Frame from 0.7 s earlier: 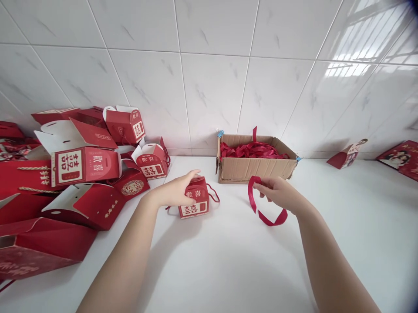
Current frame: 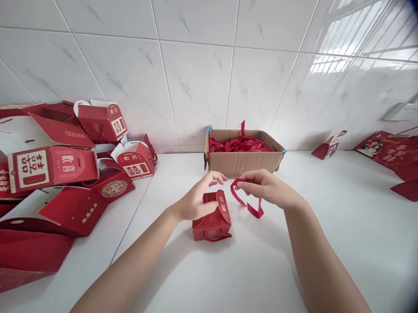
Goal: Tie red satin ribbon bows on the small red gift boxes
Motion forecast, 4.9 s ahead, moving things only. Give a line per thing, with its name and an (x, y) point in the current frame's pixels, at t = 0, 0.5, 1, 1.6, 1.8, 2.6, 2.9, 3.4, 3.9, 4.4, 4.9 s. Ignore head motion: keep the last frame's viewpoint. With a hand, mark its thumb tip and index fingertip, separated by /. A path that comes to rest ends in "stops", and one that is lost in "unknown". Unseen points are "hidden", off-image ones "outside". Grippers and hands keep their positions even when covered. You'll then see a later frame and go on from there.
red satin ribbon: (246, 203) (224, 188) (247, 199) (247, 235) (244, 237) (246, 231) (244, 228) (243, 231) (241, 233) (239, 233) (227, 211)
left hand: (217, 205)/(229, 185) (200, 185)/(200, 181) (202, 190)/(205, 186) (215, 191)/(215, 180) (217, 192)/(217, 184) (205, 192)/(206, 189) (206, 204)/(207, 209) (211, 208)/(212, 216) (210, 205)/(208, 216) (206, 197)/(204, 207) (208, 198)/(197, 205)
right hand: (239, 185)/(243, 195) (248, 189)/(256, 200) (255, 198)/(249, 171) (219, 200)/(221, 199) (223, 196)/(221, 202) (234, 195)/(231, 201) (229, 198)/(228, 206) (230, 203)/(235, 213) (226, 203)/(231, 212) (221, 202)/(219, 200) (222, 183)/(222, 189)

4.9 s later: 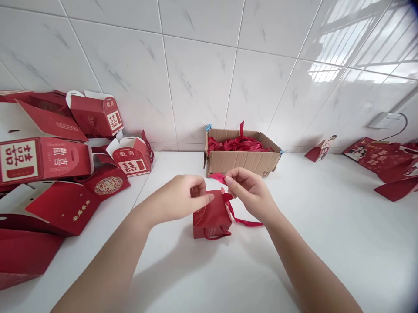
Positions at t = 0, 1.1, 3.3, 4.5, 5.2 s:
small red gift box with cord handles: (212, 217) (212, 225) (214, 222) stops
red satin ribbon: (231, 207) (273, 215) (180, 196) (240, 227) (218, 205)
left hand: (211, 194)/(199, 202) (203, 214)/(195, 206) (133, 141)/(136, 141) (203, 210)/(204, 211) (203, 208)/(205, 210)
right hand: (226, 179)/(226, 186) (208, 198)/(205, 206) (238, 215)/(235, 207) (240, 214)/(242, 214) (237, 202)/(237, 212)

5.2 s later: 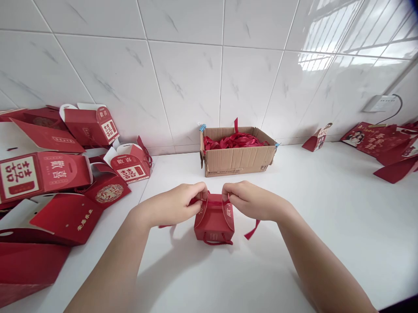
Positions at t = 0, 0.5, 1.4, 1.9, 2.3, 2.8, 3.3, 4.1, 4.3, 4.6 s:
red satin ribbon: (216, 203) (215, 203) (211, 206) (209, 206) (185, 215) (186, 203) (181, 189) (208, 189) (208, 189) (210, 184)
left hand: (201, 206)/(203, 208) (205, 201)/(198, 209) (187, 209)/(174, 209) unknown
right hand: (233, 198)/(234, 207) (228, 200)/(236, 209) (231, 196)/(254, 194) (242, 191)/(264, 195) (239, 203)/(245, 210) (231, 198)/(220, 208) (227, 193)/(224, 201) (210, 178)/(209, 187) (209, 179)/(208, 186) (215, 172)/(214, 181)

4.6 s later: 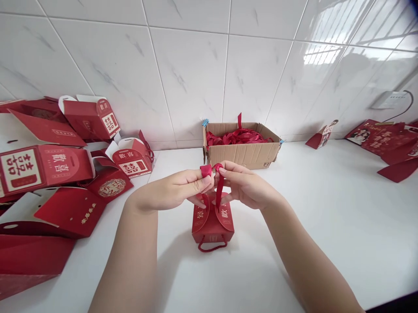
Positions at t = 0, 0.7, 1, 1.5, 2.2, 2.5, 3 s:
small red gift box with cord handles: (212, 222) (220, 221) (221, 221) (224, 220) (233, 226) (231, 220) (227, 215)
red satin ribbon: (216, 180) (231, 158) (227, 177) (224, 184) (229, 185) (235, 174) (230, 168)
left hand: (218, 177)/(212, 194) (231, 167)/(238, 175) (224, 169)/(226, 173) (215, 206)/(209, 218) (228, 176)/(226, 196) (228, 173)/(226, 184) (205, 152)/(202, 163)
right hand: (220, 168)/(219, 177) (217, 196)/(224, 202) (225, 168)/(225, 188) (226, 168)/(219, 177) (228, 180)/(249, 200) (234, 177)/(234, 193) (244, 165)/(234, 177)

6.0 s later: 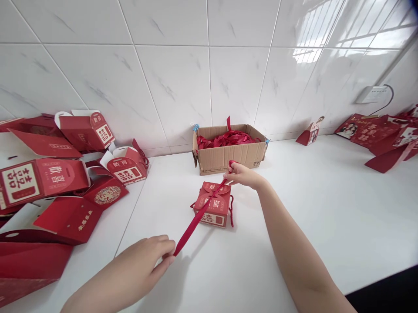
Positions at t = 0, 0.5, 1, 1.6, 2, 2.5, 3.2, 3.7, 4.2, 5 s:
small red gift box with cord handles: (214, 204) (213, 214) (212, 216) (213, 216) (213, 218) (213, 217) (214, 215) (213, 215) (215, 213) (216, 218)
red satin ribbon: (210, 199) (211, 203) (212, 201) (212, 202) (212, 201) (210, 202) (213, 202) (212, 202) (215, 201) (224, 203)
right hand: (222, 176)/(232, 173) (234, 203)/(244, 200) (219, 206)/(221, 204) (222, 206)/(227, 203) (219, 208)/(215, 197) (218, 208)/(221, 202) (221, 208)/(230, 202) (227, 205)/(237, 199) (230, 207)/(237, 206) (236, 204)/(239, 206)

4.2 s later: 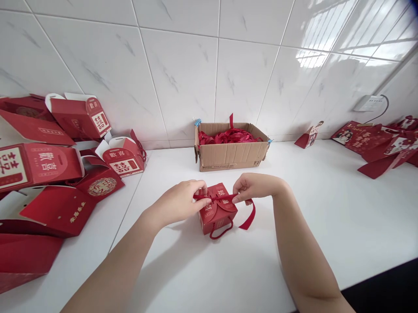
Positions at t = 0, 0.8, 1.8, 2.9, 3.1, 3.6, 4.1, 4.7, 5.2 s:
small red gift box with cord handles: (217, 210) (219, 215) (221, 213) (222, 215) stops
red satin ribbon: (218, 197) (227, 200) (225, 183) (229, 192) (228, 191) (230, 193) (229, 191) (224, 196) (225, 198)
left hand: (208, 199)/(204, 202) (218, 207)/(224, 201) (232, 191)/(226, 192) (218, 204)/(222, 197) (229, 201)/(227, 192) (221, 186)/(220, 193) (221, 185)/(222, 184) (222, 183)/(220, 181) (216, 205)/(207, 207)
right hand: (233, 204)/(239, 204) (241, 202)/(243, 204) (233, 182)/(239, 174) (234, 191)/(234, 199) (234, 187)/(229, 194) (238, 197)/(228, 191) (233, 196)/(229, 187) (222, 197)/(221, 196) (224, 196)/(222, 197)

